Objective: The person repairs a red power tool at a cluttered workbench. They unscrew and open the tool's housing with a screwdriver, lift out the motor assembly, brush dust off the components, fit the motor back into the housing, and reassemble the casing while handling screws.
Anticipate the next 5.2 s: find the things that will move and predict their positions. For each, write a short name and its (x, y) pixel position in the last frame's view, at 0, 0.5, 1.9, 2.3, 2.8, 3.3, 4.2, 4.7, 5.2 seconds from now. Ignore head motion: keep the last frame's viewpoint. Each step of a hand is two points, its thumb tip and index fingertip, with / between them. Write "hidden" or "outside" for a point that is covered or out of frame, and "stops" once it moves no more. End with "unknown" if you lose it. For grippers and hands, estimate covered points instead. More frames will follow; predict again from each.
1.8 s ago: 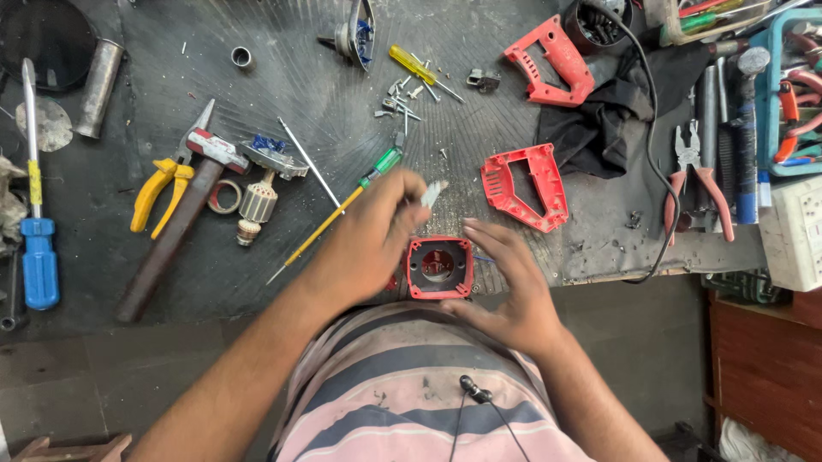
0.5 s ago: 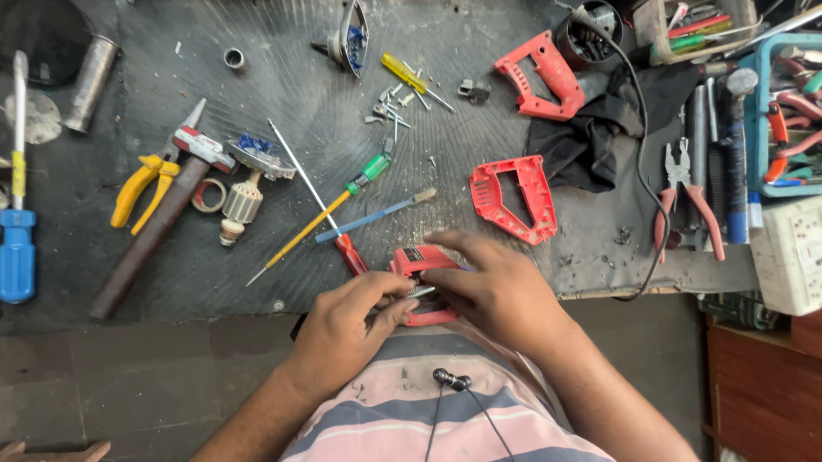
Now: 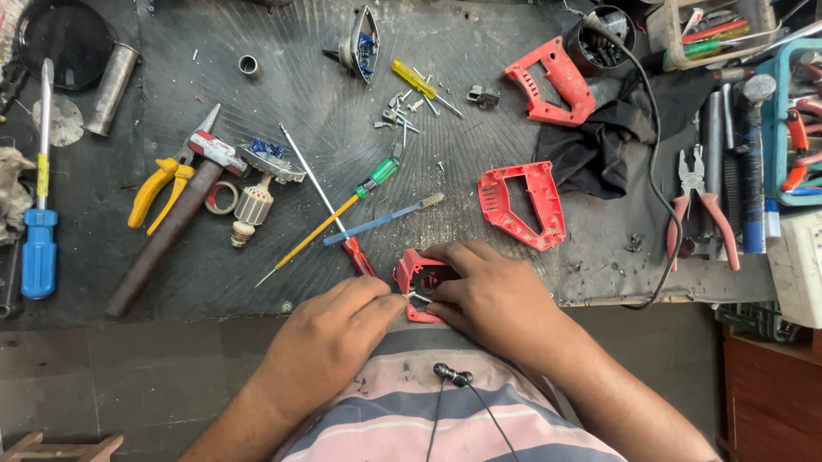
red motor housing: (426, 282) (430, 289) (428, 290) (426, 287) (427, 288) (427, 288) (444, 287) stops
long silver screw: (408, 295) (406, 287) hidden (405, 288) hidden hidden hidden hidden (431, 291)
long silver screw: (421, 298) (466, 285) (460, 284) (460, 282) (460, 282) (457, 286) (467, 292) (469, 280) (469, 288)
left hand: (385, 326)/(398, 300) (392, 329)/(395, 314) (393, 320)/(407, 298) (394, 327)/(402, 308) (393, 327)/(407, 305) (404, 311)/(395, 295) (425, 311)/(422, 293) (429, 307)/(425, 286) (430, 303)/(425, 286)
right hand: (435, 315)/(440, 298) (467, 300)/(473, 301) (462, 296)/(472, 292) (462, 296)/(472, 292) (463, 296)/(474, 290) (457, 299)/(470, 292) (483, 323)/(478, 305) (474, 289)/(487, 277) (472, 304)/(478, 288)

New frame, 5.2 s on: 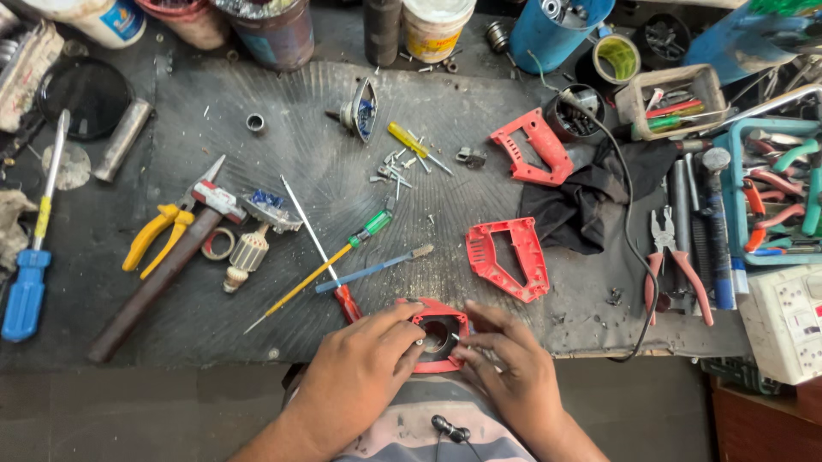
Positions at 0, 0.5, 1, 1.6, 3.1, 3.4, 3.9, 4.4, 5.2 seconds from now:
red motor housing: (435, 335) (420, 331) (397, 334) (405, 333) (419, 331) (413, 333) (409, 337) (387, 325) (407, 329)
long silver screw: (419, 341) (396, 335) (374, 328) (384, 327) hidden (390, 329) (384, 336) (368, 316) (394, 318)
long silver screw: (456, 338) (437, 335) (413, 357) (421, 349) (444, 332) (433, 347) (432, 350) (409, 330) (431, 331)
left hand: (417, 353)/(413, 336) (399, 335)/(391, 324) (364, 335)/(376, 307) (379, 356)/(373, 333) (405, 335)/(396, 321) (396, 344)/(387, 307) (390, 354)/(397, 313) (372, 361)/(373, 288) (381, 332)/(384, 313)
right hand: (460, 355)/(465, 338) (432, 388)/(441, 339) (414, 381)/(415, 347) (416, 374)/(429, 334) (432, 340)/(456, 326) (436, 354)/(433, 328) (426, 371)/(428, 339) (377, 373)/(422, 287) (383, 360)/(409, 295)

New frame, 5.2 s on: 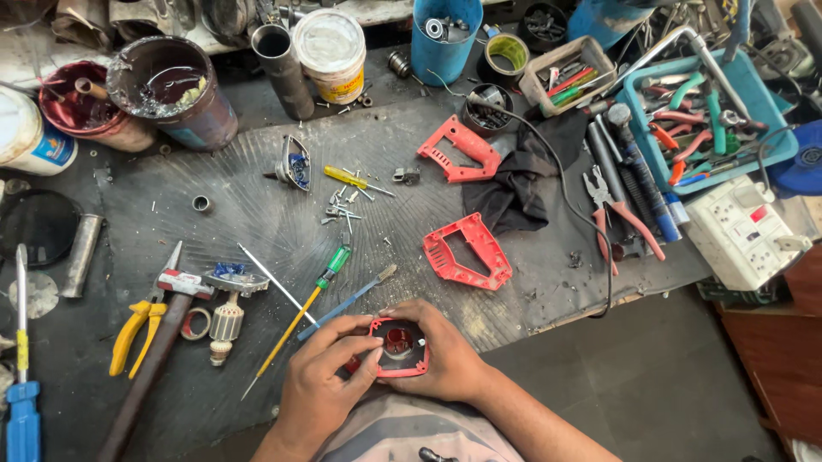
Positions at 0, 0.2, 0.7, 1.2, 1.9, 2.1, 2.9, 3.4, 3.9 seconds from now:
red motor housing: (398, 346) (414, 345) (424, 336) (416, 338) (407, 341) (405, 343) (403, 343) (403, 351) (398, 352)
red-handled long screwdriver: (316, 323) (316, 323) (333, 334) (214, 399) (297, 417) (305, 392) (318, 426) (323, 445) (401, 441)
green-handled screwdriver with yellow shaft: (310, 302) (310, 302) (310, 302) (285, 279) (277, 271) stops
blue toothbrush: (349, 302) (349, 302) (349, 302) (339, 275) stops
long silver screw: (382, 340) (389, 339) (403, 335) (397, 342) (392, 350) (389, 355) (386, 353) (386, 351) hidden
left hand: (375, 357)/(372, 339) (395, 361)/(396, 341) (331, 338)/(336, 320) (274, 379)/(230, 353) (338, 405)/(286, 372) (350, 379)/(296, 352) (357, 461)/(348, 436) outside/(316, 423) outside/(378, 420)
right hand: (386, 383)/(392, 315) (404, 380)/(403, 313) (424, 371)/(402, 314) (408, 367)/(399, 332) (400, 359)/(397, 343) (398, 366)/(394, 348) (395, 361)/(396, 344) (390, 402)/(387, 322) (391, 387)/(382, 323)

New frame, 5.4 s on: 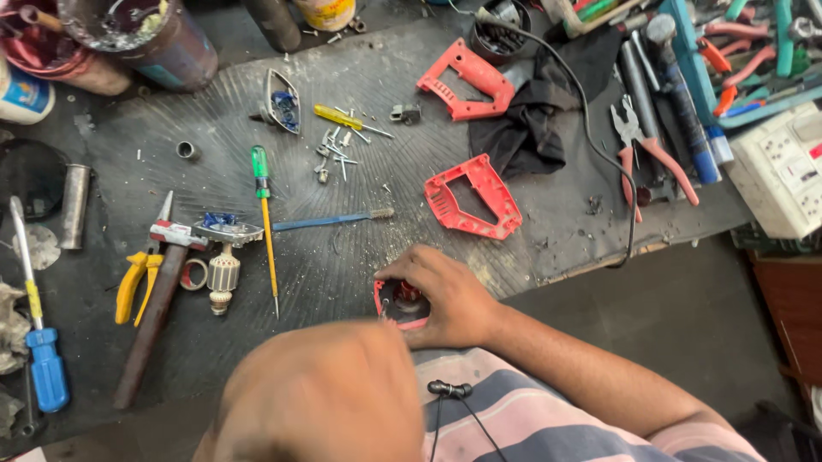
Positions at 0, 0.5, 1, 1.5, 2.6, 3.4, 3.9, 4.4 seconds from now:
red motor housing: (402, 303) (401, 291) (409, 291) (392, 282) hidden (416, 282) (405, 298) (383, 291)
left hand: (414, 455)/(408, 447) (450, 378)/(435, 380) (462, 405)/(446, 384) (427, 404)/(417, 394) (461, 405)/(453, 387) (394, 406)/(412, 365) (434, 414)/(424, 410) (408, 267)/(395, 269)
right hand: (397, 339)/(384, 276) (404, 329)/(380, 272) (407, 322)/(394, 267) (409, 319)/(391, 271) (416, 329)/(399, 266) (409, 313)/(402, 261) (401, 334)/(391, 267) (390, 307)/(371, 267)

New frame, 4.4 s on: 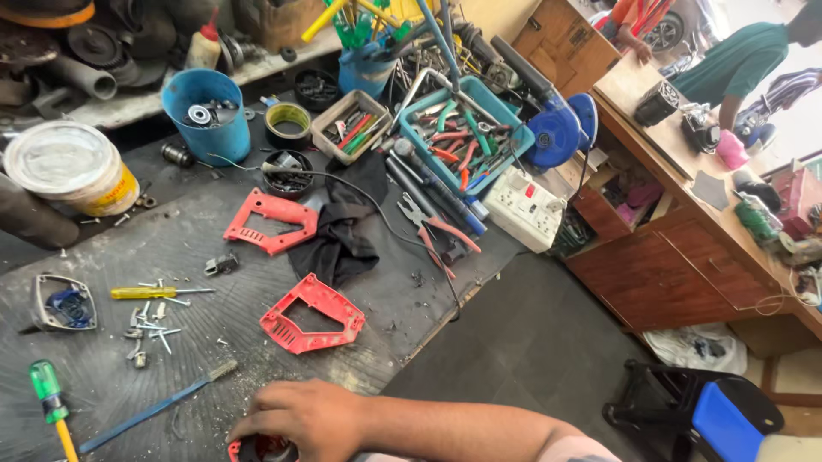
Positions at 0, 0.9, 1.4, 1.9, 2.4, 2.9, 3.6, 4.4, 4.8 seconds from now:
red motor housing: (263, 450) (271, 446) (278, 434) (286, 423) (291, 422) (287, 443) (285, 428) (278, 431) (278, 434)
left hand: (284, 409)/(271, 418) (271, 436)/(257, 446) outside outside outside outside outside outside outside
right hand: outside/(239, 431) outside/(249, 429) outside/(260, 413) outside/(260, 411) (300, 442)/(264, 405) outside/(257, 421) (314, 454)/(298, 414) (306, 461)/(292, 418) (306, 461)/(292, 417)

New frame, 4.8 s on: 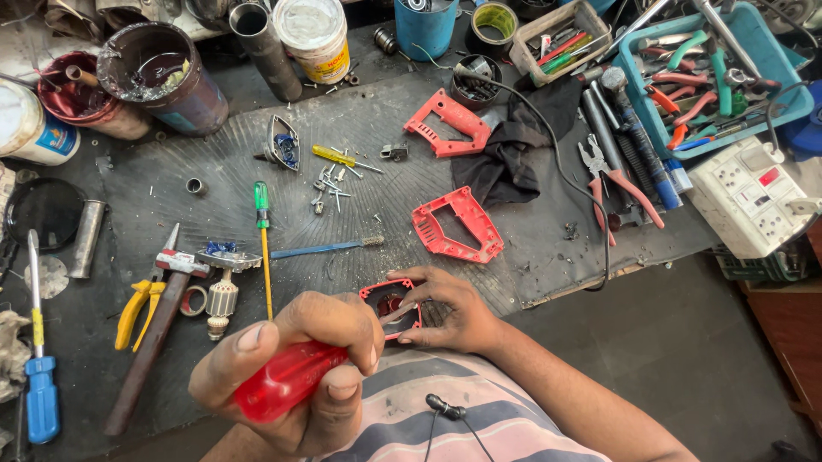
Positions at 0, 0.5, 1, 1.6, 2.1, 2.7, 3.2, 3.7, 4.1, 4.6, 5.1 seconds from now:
red motor housing: (390, 309) (389, 307) (362, 323) (374, 315) (385, 307) (382, 310) (397, 313) (399, 302) (436, 291) hidden hidden
red-handled long screwdriver: (308, 366) (305, 376) (410, 319) (453, 312) (480, 326) (491, 347) (472, 381) (485, 412) (431, 320) (433, 316) hidden
left hand: (339, 385)/(254, 342) (341, 391)/(261, 352) (413, 375)/(447, 267) (470, 347)/(472, 285) (534, 360)/(531, 307) (486, 303)/(508, 338) (529, 418)/(555, 379) (498, 394)/(506, 393) (438, 325)/(443, 287) (419, 297)/(424, 270) (418, 315)/(419, 277)
right hand: (404, 341)/(405, 302) (403, 339)/(405, 301) (393, 339)/(394, 296) (403, 347)/(389, 305) (419, 337)/(398, 303) (415, 320)/(388, 296) (404, 306)/(388, 286) (399, 317)/(390, 289) (432, 326)/(423, 274) (478, 387)/(447, 340) (448, 397)/(433, 384)

